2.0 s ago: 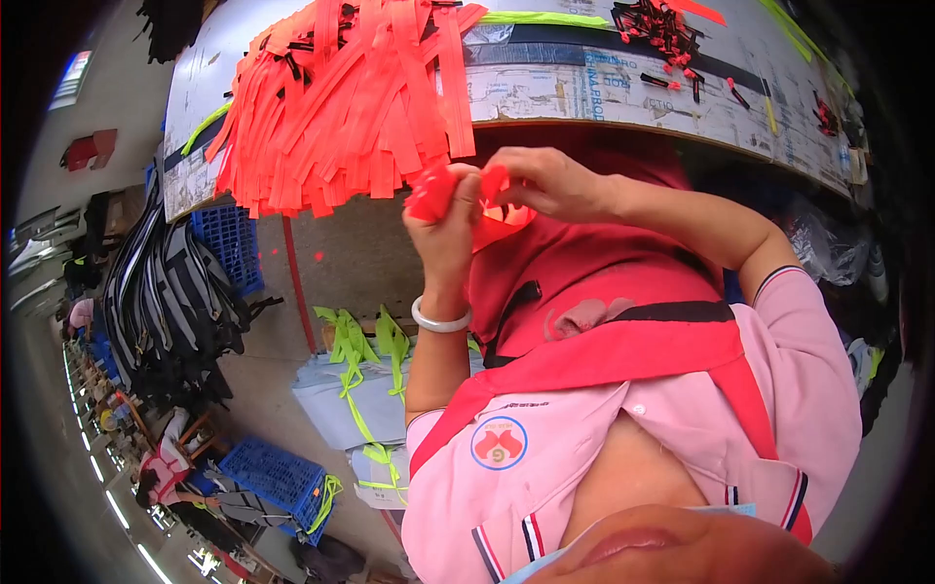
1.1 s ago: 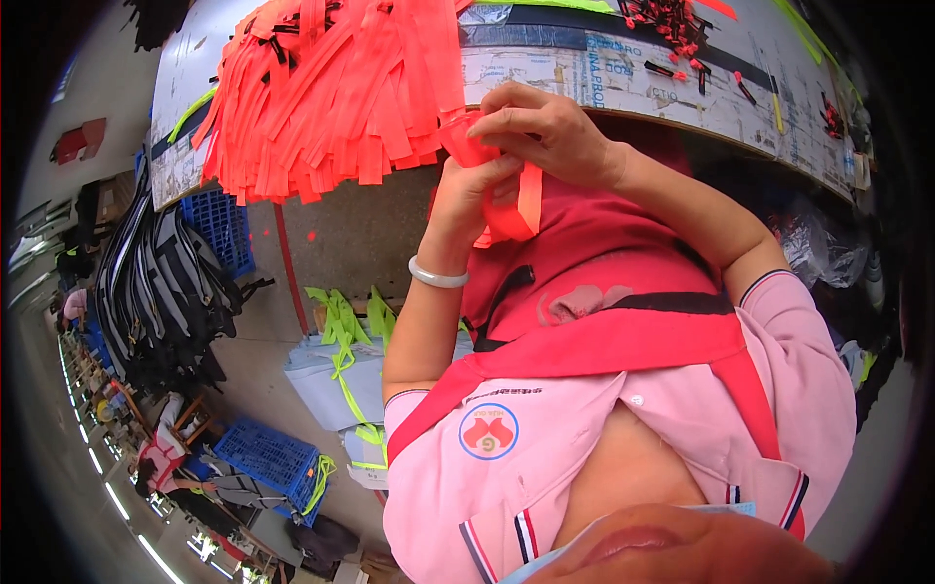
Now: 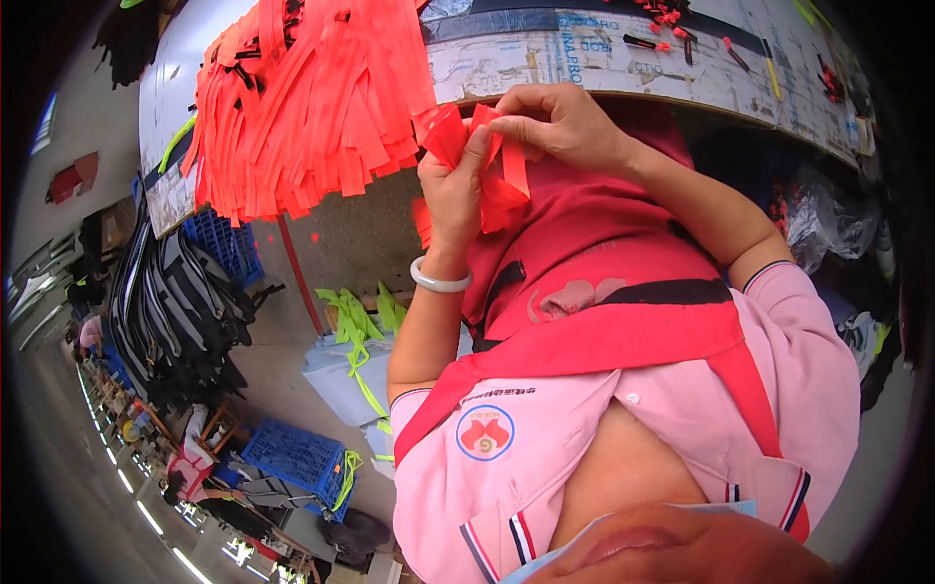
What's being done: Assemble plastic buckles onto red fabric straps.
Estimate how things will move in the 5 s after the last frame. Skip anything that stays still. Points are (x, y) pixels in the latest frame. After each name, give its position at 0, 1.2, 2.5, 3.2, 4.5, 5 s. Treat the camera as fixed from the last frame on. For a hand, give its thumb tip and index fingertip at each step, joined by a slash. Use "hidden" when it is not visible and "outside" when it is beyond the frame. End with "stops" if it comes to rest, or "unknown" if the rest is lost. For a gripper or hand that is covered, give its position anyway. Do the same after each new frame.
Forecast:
bundle of red fabric straps: (475, 172) (519, 165) (496, 164) (495, 173) (511, 164) (494, 156)
handful of black and red buckles: hidden hidden hidden outside (651, 12) (618, 85)
left hand: (480, 130)/(483, 123) (538, 141)/(535, 126) (516, 133)/(515, 129) (509, 142)/(510, 140) (536, 128)/(540, 132) (512, 117)/(517, 118)
right hand: (502, 121)/(498, 126) (543, 126)/(549, 147) outside (623, 16)/outside outside (600, 62)/(603, 67)

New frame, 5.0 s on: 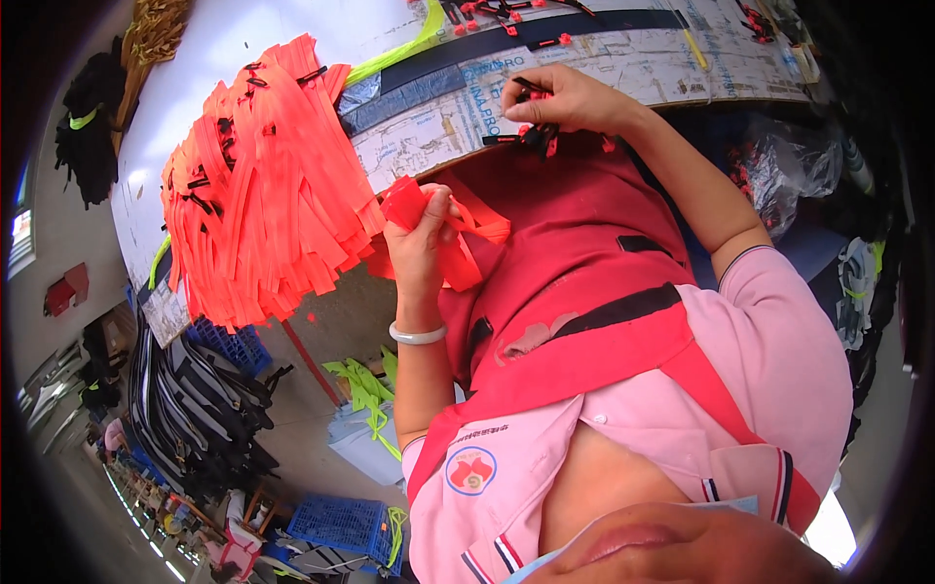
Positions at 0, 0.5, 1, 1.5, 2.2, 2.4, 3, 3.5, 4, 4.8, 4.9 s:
bundle of red fabric straps: (435, 234) (461, 223) (439, 242) (450, 244) (448, 249) (453, 247) (444, 230) (453, 241) (457, 240) (437, 257) (443, 253)
handful of black and red buckles: (535, 126) (508, 175) (557, 183) (557, 220) (528, 214) (522, 205) (515, 255) (522, 209) (519, 212) (498, 163) (505, 167)
red buckle with black tab: hidden hidden (451, 199) (465, 203) (459, 204) (462, 205) hidden hidden hidden (454, 255) (464, 251)
left hand: (442, 192)/(447, 190) (473, 190)/(466, 174) (443, 205)/(440, 204) (456, 209)/(451, 205) (456, 213)/(454, 214) (464, 211)/(462, 199) (467, 205)/(468, 193) (481, 214)/(484, 205) (483, 216)/(489, 207) (449, 231)/(450, 218) (457, 230)/(459, 216)
right hand: (511, 109)/(516, 111) (506, 180)/(497, 161) (516, 137)/(535, 180) (515, 197)/(534, 224) (485, 184)/(470, 194) (485, 169)/(470, 183) (485, 255)/(484, 256) (487, 193)/(484, 197) (484, 204)/(492, 205) (496, 164)/(490, 156) (485, 155)/(480, 147)

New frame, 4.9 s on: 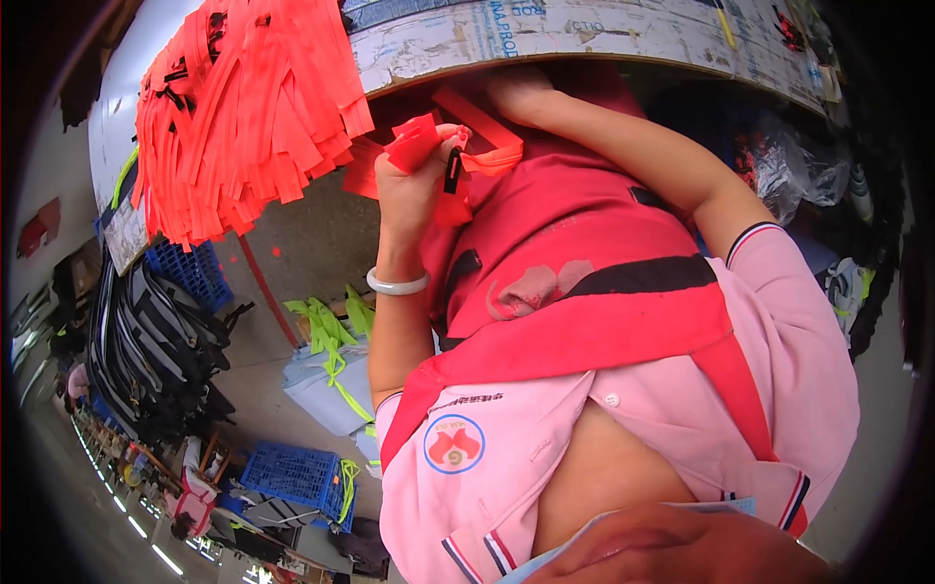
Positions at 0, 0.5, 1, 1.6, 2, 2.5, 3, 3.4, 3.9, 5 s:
handful of black and red buckles: (506, 97) (566, 126) (543, 117) (526, 139) (523, 127) (509, 128) (508, 119) (514, 123) (510, 127) (514, 136)
red buckle with black tab: (454, 164) (450, 165) (452, 159) (453, 158) (462, 150) (461, 153) (459, 156) (463, 163) (461, 164) (471, 178)
right hand: (485, 85)/(480, 78) (535, 124)/(538, 131) (497, 101)/(493, 116) (483, 137)/(503, 138) (480, 120)/(475, 119) (467, 122)/(469, 128) (472, 133)/(477, 131) (477, 139)/(488, 136) (472, 141)/(486, 143) (479, 152)/(492, 148)

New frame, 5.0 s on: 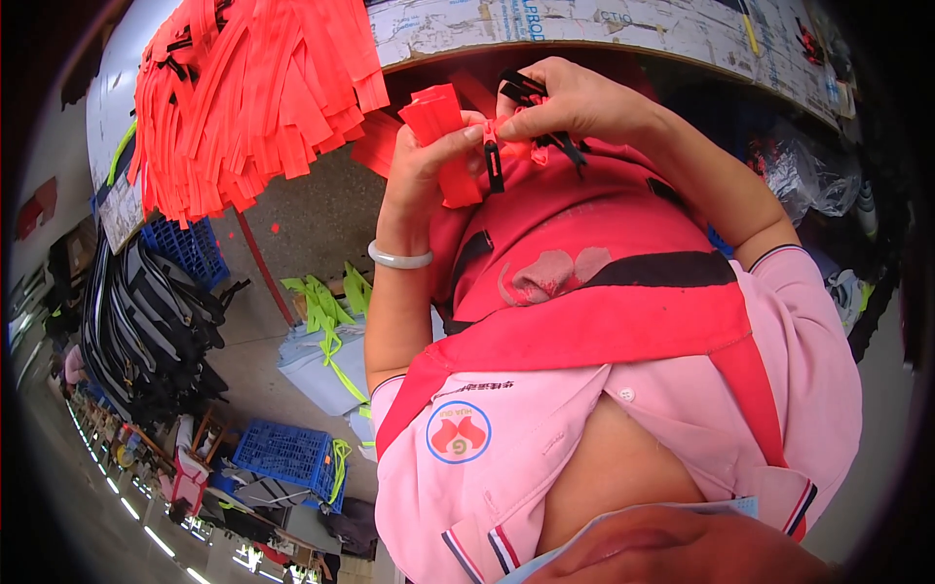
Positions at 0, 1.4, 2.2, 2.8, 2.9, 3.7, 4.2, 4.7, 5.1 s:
red buckle with black tab: (494, 159) (484, 151) (488, 153) (494, 142) (498, 141) (488, 148) stops
right hand: (506, 134)/(518, 130) (492, 131)/(489, 113) (493, 135)/(486, 116) (499, 124)/(493, 107) (499, 119)/(497, 106) (502, 128)/(508, 126) (500, 124)/(502, 122) (495, 133)/(492, 118) (492, 138)/(488, 120)

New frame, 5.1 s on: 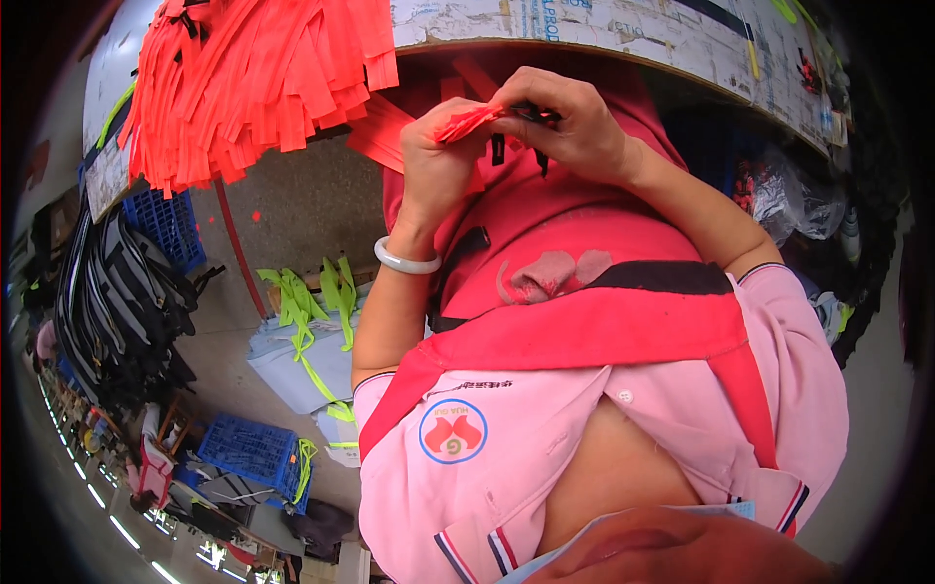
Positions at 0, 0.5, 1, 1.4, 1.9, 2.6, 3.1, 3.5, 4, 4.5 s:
bundle of red fabric straps: (459, 133) (466, 112) (508, 91) (512, 88) (486, 103) (476, 97) (465, 104) (467, 111) (469, 117) (473, 122)
handful of black and red buckles: (539, 123) (549, 103) (560, 57) (544, 37) (580, 111) (572, 107) (570, 109) (567, 117) (572, 124) (562, 119)
red buckle with black tab: (498, 143) (506, 121) (533, 74) (526, 68) (528, 106) (533, 112) (514, 112) (507, 121) (513, 132) (524, 129)
red fabric strap: hidden hidden hidden hidden hidden hidden (535, 104) (527, 128) (533, 135) hidden
left hand: (488, 123)/(497, 113) (501, 95)/(504, 84) (528, 64)/(541, 65) (525, 56)/(533, 53) (526, 88)/(532, 80) (523, 86)/(525, 76) (497, 79)/(501, 71) (500, 89)/(505, 82) (505, 100)/(508, 92) (511, 121)/(514, 106)
right hand: (501, 127)/(500, 108) (517, 90)/(515, 89) (544, 44)/(553, 47) (535, 36)/(543, 34) (555, 97)/(553, 85) (545, 87)/(545, 88) (539, 96)/(535, 100) (533, 109)/(538, 114) (535, 119)/(542, 121) (529, 108)/(526, 102)

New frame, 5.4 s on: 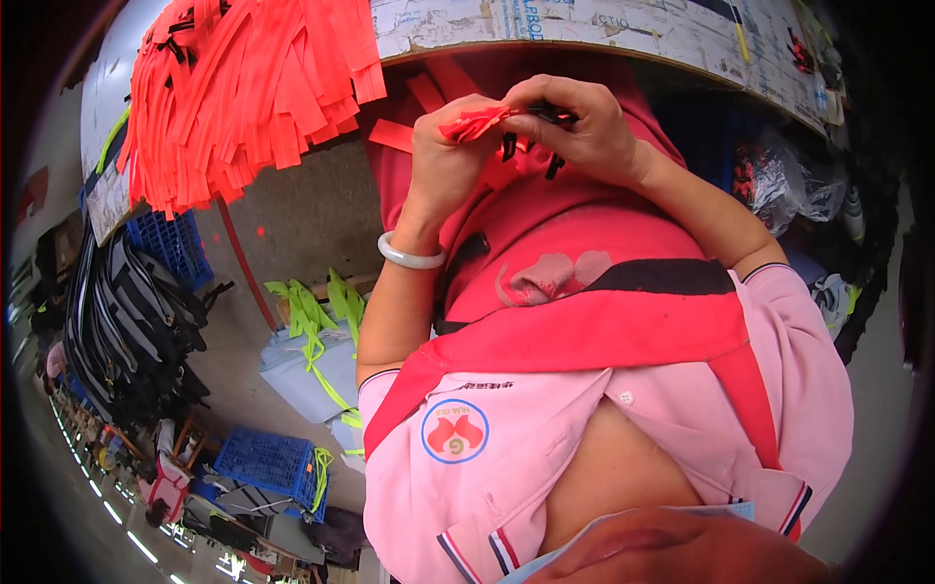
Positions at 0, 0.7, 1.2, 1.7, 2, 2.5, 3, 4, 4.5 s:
bundle of red fabric straps: (469, 133) (473, 120) (463, 111) (430, 112) (392, 186) (397, 179) (399, 140) (415, 124) (464, 123)
handful of black and red buckles: (551, 127) (543, 113) (541, 105) (501, 127) outside (378, 50) hidden hidden hidden
red fabric strap: hidden hidden hidden (486, 107) outside (336, 29) hidden hidden hidden
left hand: (500, 124)/(509, 109) (501, 106)/(505, 98) (491, 104)/(494, 90) (465, 86)/(465, 82) (334, 141)/(344, 135) (357, 129)/(352, 120) (404, 105)/(387, 101) (417, 95)/(413, 110) (474, 86)/(475, 93)
right hand: (514, 124)/(509, 103) (508, 107)/(502, 91) (504, 105)/(503, 94) (485, 140)/(476, 129) outside (337, 65)/(335, 63) (378, 98)/(348, 98) (432, 68)/(433, 70) (489, 82)/(493, 90)

